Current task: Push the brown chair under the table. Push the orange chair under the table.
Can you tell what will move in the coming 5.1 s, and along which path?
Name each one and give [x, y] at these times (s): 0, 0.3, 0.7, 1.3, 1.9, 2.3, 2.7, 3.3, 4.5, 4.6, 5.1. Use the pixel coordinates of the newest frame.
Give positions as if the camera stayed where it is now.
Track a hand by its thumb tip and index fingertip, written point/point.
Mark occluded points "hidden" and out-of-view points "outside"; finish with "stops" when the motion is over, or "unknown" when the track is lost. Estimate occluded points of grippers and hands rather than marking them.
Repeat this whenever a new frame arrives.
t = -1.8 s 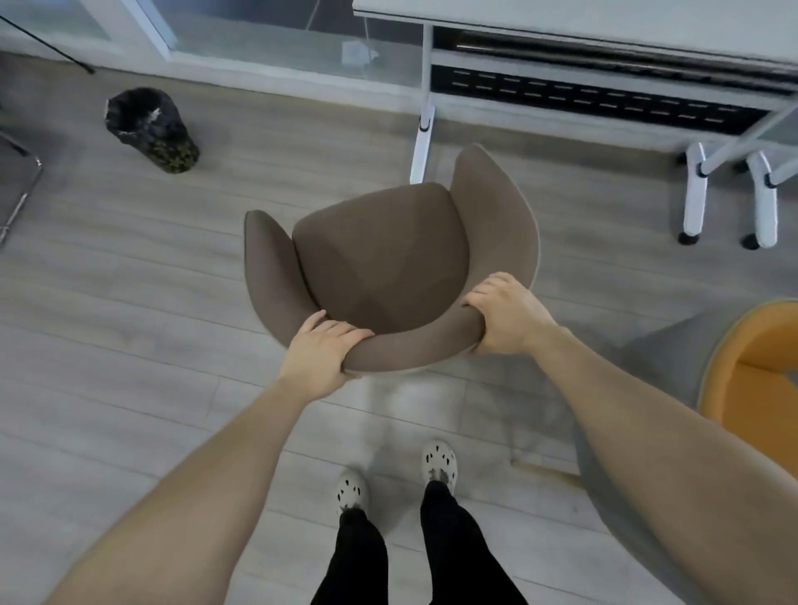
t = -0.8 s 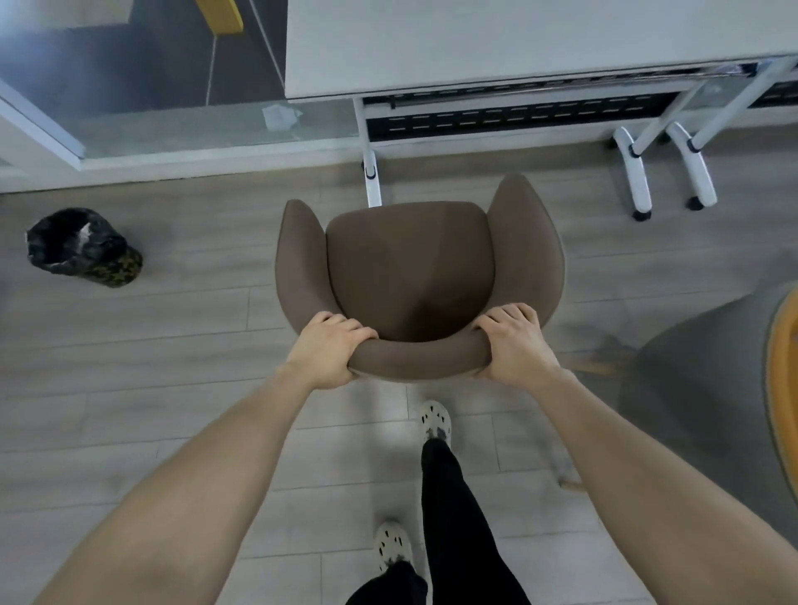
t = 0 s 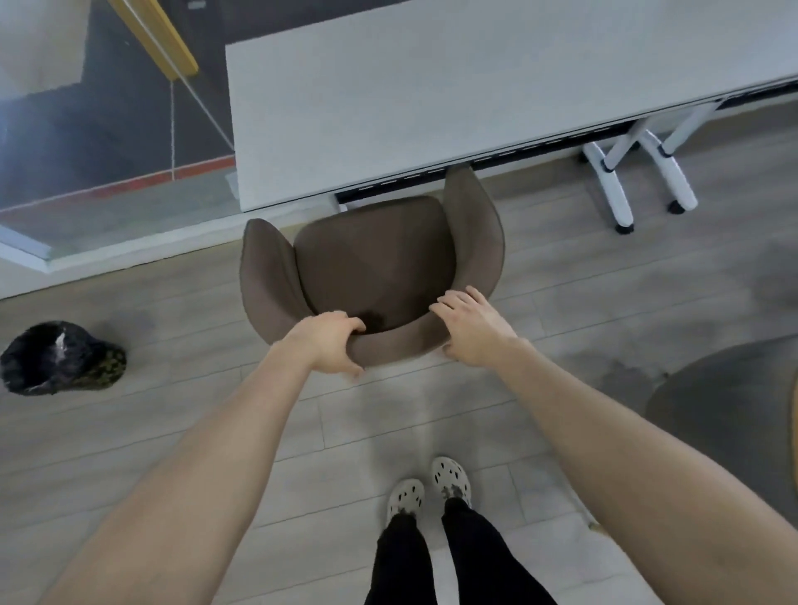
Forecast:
brown chair with grey back: [374, 271] [401, 263] stops
orange chair with grey back: [736, 418] [736, 418] [736, 418] outside [762, 424] [720, 332] [727, 280] [718, 202] [685, 184] stops
left hand: [366, 375]/[364, 330] [449, 336]/[453, 307] [669, 442]/[689, 411] [725, 498]/[771, 472] [703, 481]/[718, 443] [745, 452]/[732, 397] outside/[777, 340] outside/[796, 245] outside outside outside
right hand: [443, 344]/[433, 304] [534, 390]/[543, 358] outside outside outside outside outside outside outside outside outside

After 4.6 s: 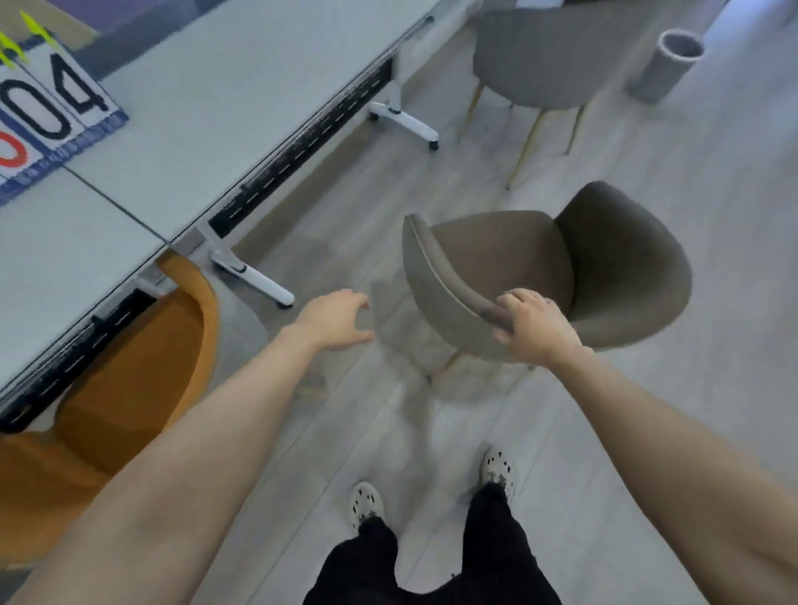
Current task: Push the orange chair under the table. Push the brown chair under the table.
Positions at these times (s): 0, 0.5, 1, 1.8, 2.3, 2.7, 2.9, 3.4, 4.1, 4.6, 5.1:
brown chair with grey back: [545, 274] [517, 281] [502, 280] [434, 286] [435, 284] [403, 266] [374, 248] [322, 231] [273, 278] stops
brown chair with grey back: [557, 54] [557, 54] [557, 54] [557, 54] [557, 54] [557, 54] [557, 54] [557, 54] [557, 54] [557, 54] outside
left hand: [377, 336]/[367, 307] [536, 366]/[530, 328] [535, 356]/[524, 329] [516, 363]/[491, 335] [521, 355]/[489, 331] [477, 321]/[449, 306] [434, 299]/[409, 283] [362, 272]/[338, 256] [446, 150]/[420, 141] [569, 72]/[550, 69] [614, 32]/[595, 14]
right hand: [494, 332]/[501, 306] [622, 360]/[611, 320] [612, 349]/[599, 313] [571, 307]/[545, 278] [570, 293]/[539, 269] [522, 264]/[497, 243] [482, 244]/[458, 224] [407, 219]/[386, 201] [506, 138]/[493, 126] [645, 58]/[637, 52] [671, 16]/outside

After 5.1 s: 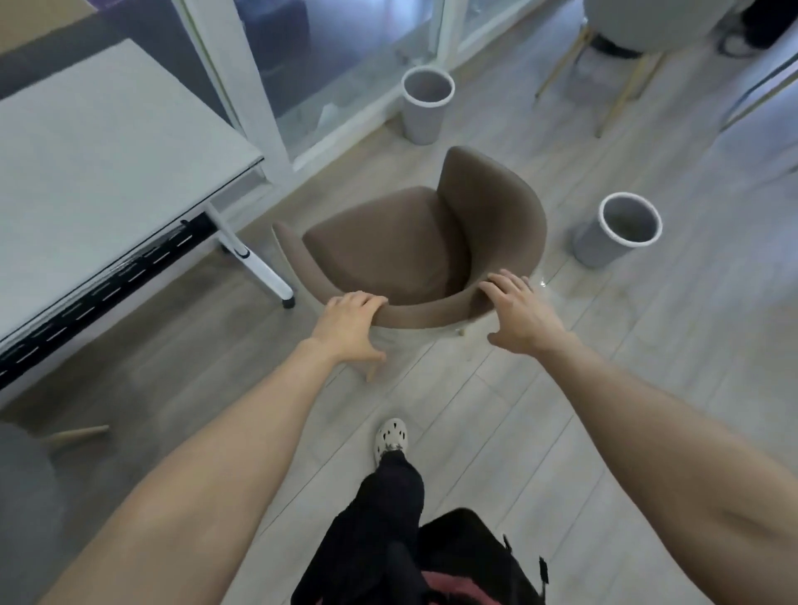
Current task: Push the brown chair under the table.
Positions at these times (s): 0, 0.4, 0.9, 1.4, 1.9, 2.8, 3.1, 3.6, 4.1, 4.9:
brown chair with grey back: [411, 250] [439, 228] [464, 270] [378, 354] [187, 403] [11, 421] outside outside outside hidden
left hand: [387, 363]/[383, 303] [416, 349]/[405, 312] [444, 384]/[424, 356] [396, 475]/[366, 440] [237, 526]/[216, 483] [65, 559]/[71, 499] [1, 574]/outside outside unknown
right hand: [494, 341]/[485, 287] [502, 315]/[486, 280] [527, 313]/[495, 297] [463, 364]/[428, 356] [320, 397]/[288, 387] [201, 436]/[171, 424] [68, 539]/[99, 458] outside outside unknown

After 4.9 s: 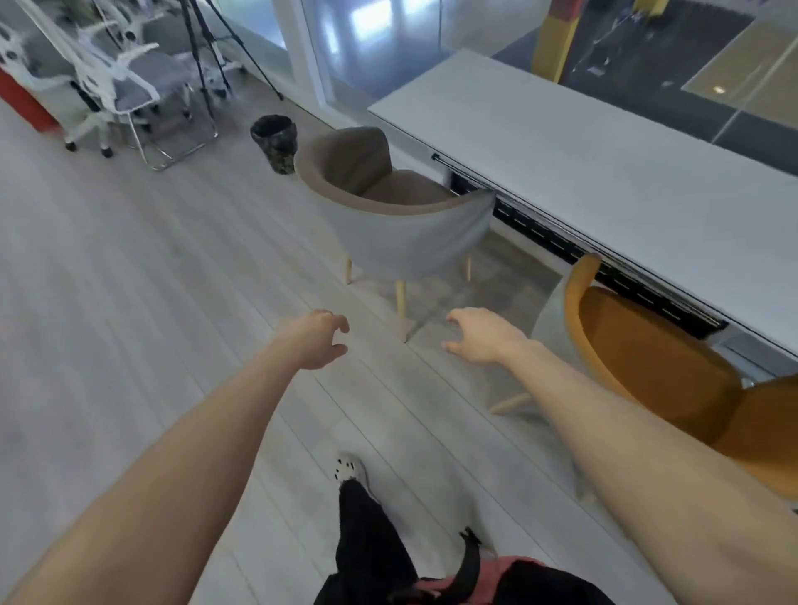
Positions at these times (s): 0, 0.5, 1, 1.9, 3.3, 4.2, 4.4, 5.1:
brown chair with grey back: [397, 208] [397, 208] [389, 203] [398, 219] [385, 262] [405, 253] stops
left hand: [346, 345]/[345, 327] [295, 228]/[303, 219] [289, 188]/[320, 167] [309, 199]/[329, 198] [297, 213]/[299, 187] [318, 201]/[318, 173] stops
right hand: [443, 343]/[452, 319] [372, 256]/[390, 252] [335, 210]/[377, 203] [336, 221]/[372, 221] [348, 258]/[386, 264] [365, 242]/[397, 248] stops

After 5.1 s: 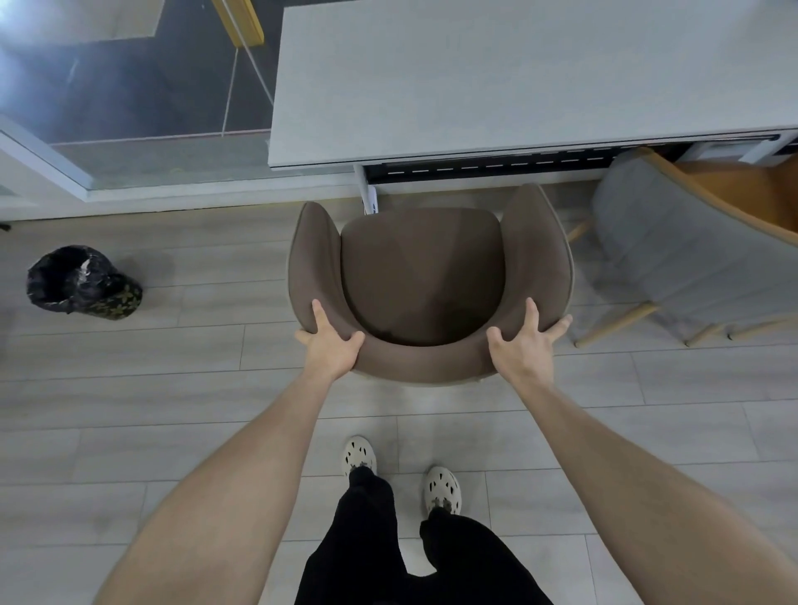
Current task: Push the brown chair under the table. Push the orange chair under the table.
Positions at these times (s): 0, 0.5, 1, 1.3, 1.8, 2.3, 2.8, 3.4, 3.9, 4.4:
brown chair with grey back: [428, 288] [433, 292] [435, 291] [435, 290] [429, 290] [377, 291] stops
orange chair with grey back: [702, 233] [702, 233] [702, 233] [702, 233] [702, 233] [702, 233] [702, 233] [674, 243] [662, 245] [666, 292]
left hand: [359, 333]/[314, 299] [364, 341]/[319, 304] [366, 336]/[322, 299] [368, 336]/[323, 299] [367, 335]/[333, 307] [610, 264]/[603, 247] [797, 295]/[779, 252] outside outside outside
right hand: [496, 332]/[530, 301] [506, 336]/[539, 306] [508, 334]/[540, 305] [508, 334]/[542, 304] [514, 326]/[542, 304] [742, 361]/[747, 352] outside outside outside outside

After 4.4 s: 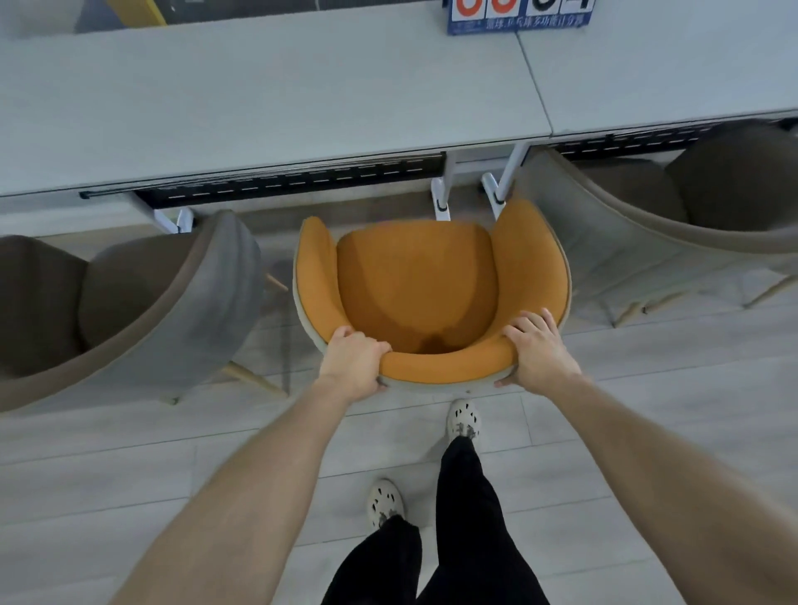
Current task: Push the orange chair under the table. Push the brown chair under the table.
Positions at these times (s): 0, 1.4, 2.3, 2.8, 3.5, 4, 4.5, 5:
orange chair with grey back: [430, 297] [411, 270] [411, 273] [410, 271] [405, 266] [390, 268] stops
left hand: [387, 390]/[385, 362] [377, 350]/[381, 319] [376, 363]/[381, 327] [374, 355]/[379, 320] [381, 360]/[377, 309] [463, 334]/[448, 295] [609, 375]/[586, 334] [741, 271]/[714, 228]
right hand: [489, 392]/[503, 337] [472, 343]/[483, 296] [478, 353]/[487, 304] [474, 344]/[482, 298] [487, 332]/[480, 285] [555, 318]/[545, 301] [725, 376]/[715, 348] outside

